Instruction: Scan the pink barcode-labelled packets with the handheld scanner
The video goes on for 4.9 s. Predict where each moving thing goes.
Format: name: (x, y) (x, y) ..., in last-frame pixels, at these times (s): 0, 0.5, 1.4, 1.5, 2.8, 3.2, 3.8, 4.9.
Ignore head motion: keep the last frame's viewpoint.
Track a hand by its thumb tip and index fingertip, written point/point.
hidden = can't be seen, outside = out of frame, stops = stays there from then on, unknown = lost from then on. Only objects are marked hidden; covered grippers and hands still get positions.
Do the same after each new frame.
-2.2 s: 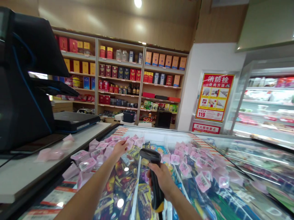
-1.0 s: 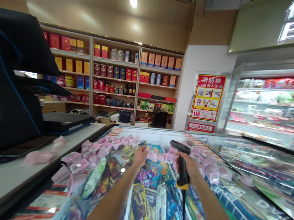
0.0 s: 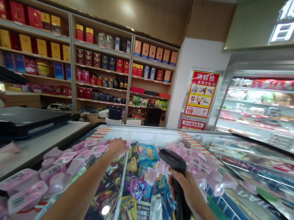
black and yellow handheld barcode scanner: (178, 183) (160, 206) (184, 185) (186, 183) (161, 207) outside (174, 190) (145, 214)
pink barcode-labelled packet: (127, 144) (113, 160) (141, 167) (144, 166) (146, 180) hidden hidden hidden
pink barcode-labelled packet: hidden hidden (100, 178) (100, 178) (111, 179) (118, 169) (146, 172) (162, 182)
left hand: (127, 145)/(126, 142) (115, 159)/(115, 157) (142, 165)/(140, 161) (148, 166)/(145, 159) (114, 172)/(111, 165) (121, 165)/(119, 160) (141, 166)/(137, 157) (103, 165)/(100, 159)
right hand: (172, 169)/(170, 182) (153, 184)/(149, 200) (180, 168)/(178, 177) (183, 167)/(180, 174) (156, 182)/(151, 195) (149, 194)/(139, 206) (170, 172)/(164, 178) (142, 187)/(137, 205)

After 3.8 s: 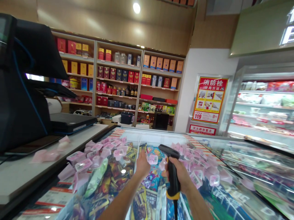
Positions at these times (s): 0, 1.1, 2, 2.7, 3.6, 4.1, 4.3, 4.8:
black and yellow handheld barcode scanner: (172, 170) (152, 180) (161, 173) (179, 165) (162, 172) (157, 178) (152, 182) (157, 174)
pink barcode-labelled packet: (153, 159) (164, 162) hidden hidden hidden hidden hidden hidden
pink barcode-labelled packet: (119, 154) (120, 154) (135, 152) (160, 157) (152, 156) hidden hidden hidden
pink barcode-labelled packet: hidden hidden hidden (124, 150) (126, 151) (128, 155) (130, 155) (138, 155)
left hand: (150, 158)/(147, 151) (123, 154)/(120, 150) (136, 153)/(135, 147) (159, 159)/(154, 148) (129, 152)/(127, 148) (130, 155)/(128, 150) (130, 155)/(129, 150) (139, 154)/(138, 150)
right hand: (170, 157)/(166, 162) (150, 164)/(147, 175) (159, 159)/(156, 168) (176, 154)/(174, 158) (160, 158)/(157, 165) (154, 163)/(152, 175) (150, 167)/(147, 178) (154, 161)/(152, 170)

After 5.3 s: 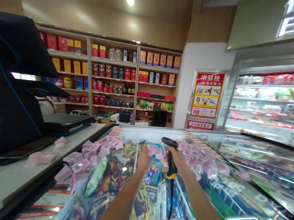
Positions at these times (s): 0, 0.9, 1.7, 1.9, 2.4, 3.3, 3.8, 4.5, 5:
black and yellow handheld barcode scanner: (171, 157) (158, 164) (149, 167) (152, 167) (152, 169) (145, 180) (173, 158) (157, 165) (145, 171)
pink barcode-labelled packet: hidden hidden (127, 147) (131, 147) (122, 154) (126, 154) (153, 153) hidden hidden
left hand: (151, 152)/(149, 148) (124, 150)/(122, 143) (125, 148)/(124, 144) (133, 147)/(131, 143) (124, 153)/(122, 150) (127, 155)/(126, 151) (150, 156)/(145, 147) (118, 153)/(114, 141) (110, 151)/(107, 147)
right hand: (168, 146)/(167, 151) (156, 152)/(153, 159) (146, 155)/(145, 166) (149, 155)/(147, 165) (149, 157)/(146, 168) (142, 163)/(139, 172) (170, 147)/(168, 151) (155, 153)/(153, 159) (143, 158)/(141, 165)

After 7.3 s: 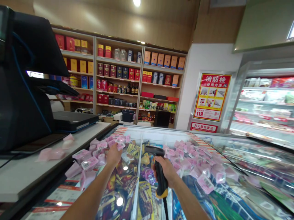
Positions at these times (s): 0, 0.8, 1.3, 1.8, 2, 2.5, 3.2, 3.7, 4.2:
black and yellow handheld barcode scanner: (159, 170) (162, 173) (172, 166) (166, 169) (159, 173) (155, 177) (162, 173) (173, 166) (171, 167)
pink barcode-labelled packet: (120, 147) (137, 150) (153, 151) (156, 155) hidden hidden hidden hidden hidden
pink barcode-labelled packet: hidden hidden hidden hidden hidden (120, 154) (132, 153) (152, 153) (157, 156)
left hand: (122, 147)/(119, 143) (137, 152)/(135, 148) (154, 153)/(151, 149) (131, 151)/(131, 143) (109, 154)/(108, 148) (120, 148)/(119, 146) (131, 149)/(132, 148) (151, 149)/(149, 146) (149, 150)/(147, 145)
right hand: (156, 156)/(154, 167) (159, 158)/(157, 167) (169, 153)/(167, 157) (163, 156)/(162, 163) (155, 159)/(154, 167) (151, 163)/(149, 172) (159, 158)/(157, 167) (172, 153)/(170, 158) (168, 155)/(166, 161)

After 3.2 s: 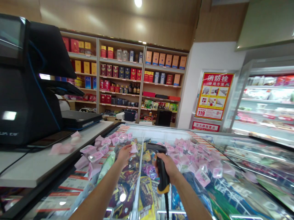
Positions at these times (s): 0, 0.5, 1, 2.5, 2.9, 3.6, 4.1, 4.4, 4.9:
black and yellow handheld barcode scanner: (161, 166) (172, 161) (170, 162) (154, 175) (171, 165) (161, 168) (149, 171) (150, 174) (155, 175)
pink barcode-labelled packet: (134, 149) (152, 149) (156, 151) hidden hidden hidden hidden hidden hidden
pink barcode-labelled packet: hidden hidden hidden (130, 153) (140, 150) (150, 155) hidden hidden hidden
pink barcode-labelled packet: hidden hidden hidden (95, 159) (95, 159) (95, 159) (89, 156) (126, 150) (136, 148)
left hand: (133, 145)/(134, 144) (151, 146)/(150, 143) (150, 147)/(148, 142) (130, 146)/(131, 146) (142, 147)/(140, 146) (132, 147)/(130, 143) (108, 154)/(106, 151) (127, 152)/(126, 142) (134, 152)/(137, 139)
right hand: (158, 153)/(156, 160) (170, 149)/(169, 153) (167, 151)/(165, 156) (150, 162)/(149, 172) (168, 153)/(166, 158) (158, 156)/(157, 165) (146, 159)/(145, 167) (146, 160)/(145, 171) (152, 162)/(151, 169)

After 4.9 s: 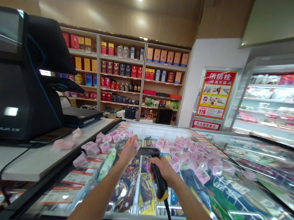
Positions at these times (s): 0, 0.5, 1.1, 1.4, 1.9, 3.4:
black and yellow handheld barcode scanner: (156, 171) (171, 160) (171, 161) (159, 164) (152, 166) (164, 160)
pink barcode-labelled packet: (105, 147) (105, 147) (105, 147) (109, 147) (115, 147) (136, 142)
left hand: (135, 149)/(137, 136) (144, 147)/(142, 142) unknown
right hand: (152, 159)/(152, 166) (168, 149)/(166, 154) (168, 149)/(166, 155) (157, 152)/(156, 158) (149, 154)/(147, 164) (162, 149)/(160, 153)

